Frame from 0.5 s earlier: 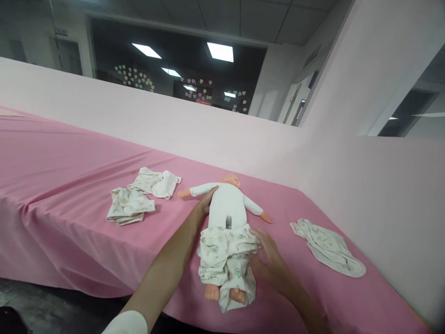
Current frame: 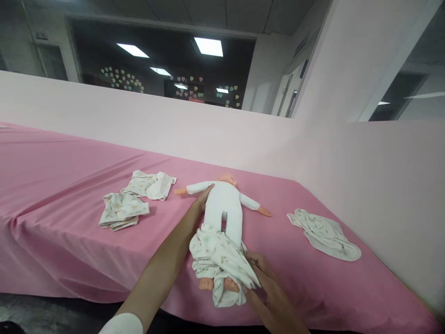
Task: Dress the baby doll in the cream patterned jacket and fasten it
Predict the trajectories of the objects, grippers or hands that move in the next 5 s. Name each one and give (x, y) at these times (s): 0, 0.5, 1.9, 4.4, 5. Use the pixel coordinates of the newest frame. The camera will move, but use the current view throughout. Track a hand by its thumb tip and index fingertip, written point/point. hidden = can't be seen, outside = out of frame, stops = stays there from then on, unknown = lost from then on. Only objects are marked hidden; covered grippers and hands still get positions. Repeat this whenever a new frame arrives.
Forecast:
baby doll with white cloth body: hidden (227, 201) (240, 206) stops
white green-print baby pants: (222, 263) (220, 260) (229, 310) (269, 263) (291, 289)
right hand: (247, 287)/(239, 255) (232, 281)/(235, 249) outside/(258, 300) (330, 225)/(343, 247) (290, 302)/(283, 273)

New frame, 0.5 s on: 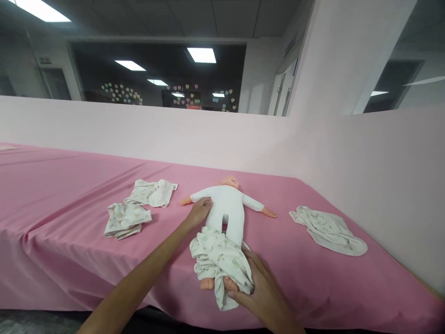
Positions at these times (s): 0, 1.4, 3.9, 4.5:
white green-print baby pants: (221, 263) (226, 309) (257, 259) (276, 282)
left hand: (211, 205)/(214, 204) (177, 299)/(206, 265) (200, 205)/(194, 218) (286, 282)/(293, 286)
right hand: (234, 284)/(235, 251) outside/(257, 299) (315, 218)/(332, 239) (273, 293)/(272, 268)

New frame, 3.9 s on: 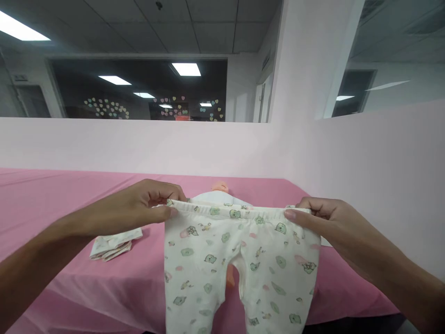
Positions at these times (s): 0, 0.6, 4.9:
cream patterned baby jacket: (144, 206) (144, 206) (141, 232)
white green-print baby pants: (240, 255) (254, 272) (254, 208)
left hand: (185, 211)/(181, 224) (260, 270)/(269, 273) unknown
right hand: (288, 213)/(304, 230) (251, 281)/(254, 261) (189, 198)/(190, 203)

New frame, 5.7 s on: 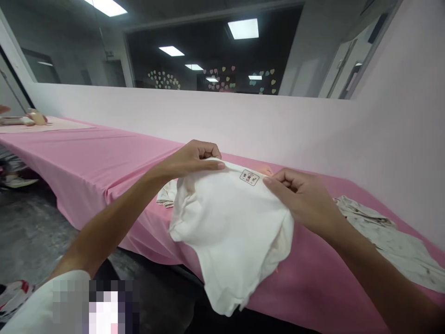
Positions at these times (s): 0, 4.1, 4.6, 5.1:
baby doll with white cloth body: (266, 172) hidden (265, 207) (265, 209)
cream patterned baby jacket: (232, 232) hidden (229, 202) hidden

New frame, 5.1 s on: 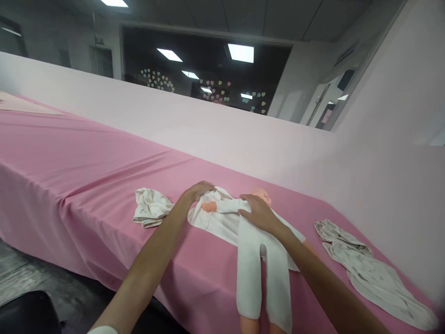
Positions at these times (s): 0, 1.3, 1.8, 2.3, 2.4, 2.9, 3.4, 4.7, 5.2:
baby doll with white cloth body: (261, 234) (258, 234) (258, 231) (262, 234) (261, 235) (261, 231) (261, 233) (258, 235) (252, 232)
cream patterned baby jacket: hidden (227, 221) (232, 218) (234, 221) (234, 226) (242, 216) (273, 240) hidden (281, 251)
right hand: (243, 208)/(241, 198) (239, 192)/(239, 190) (251, 197)/(243, 195) (284, 220)/(279, 223) (304, 244)/(300, 250) (289, 268)/(285, 266) (282, 262)/(279, 255) unknown

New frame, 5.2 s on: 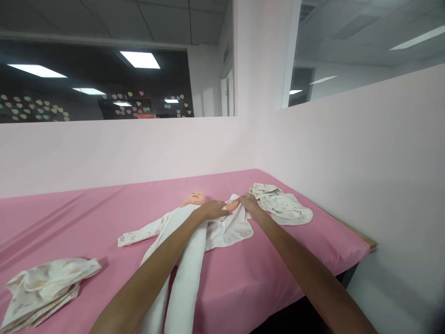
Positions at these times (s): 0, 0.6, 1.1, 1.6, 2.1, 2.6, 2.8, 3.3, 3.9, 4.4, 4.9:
baby doll with white cloth body: (186, 232) (187, 234) (195, 236) stops
cream patterned baby jacket: (226, 228) (227, 229) (220, 222) (201, 228) (192, 224) (196, 234) (196, 229) stops
left hand: (231, 212)/(225, 211) (224, 218)/(228, 211) (212, 211)/(211, 212) (167, 244)/(165, 239) (193, 249)/(203, 238) (181, 211)/(179, 214) (182, 198)/(184, 202) (191, 201)/(192, 203) (187, 199)/(189, 198) (193, 201)/(195, 201) (193, 202)/(194, 207)
right hand: (240, 200)/(240, 200) (230, 199)/(228, 197) (222, 228)/(220, 210) (222, 235)/(217, 223) (198, 233)/(192, 225) (210, 210)/(215, 211) (209, 196)/(211, 197) (197, 197)/(196, 201) (198, 196)/(197, 198) (198, 197)/(195, 198) (198, 206)/(189, 201)

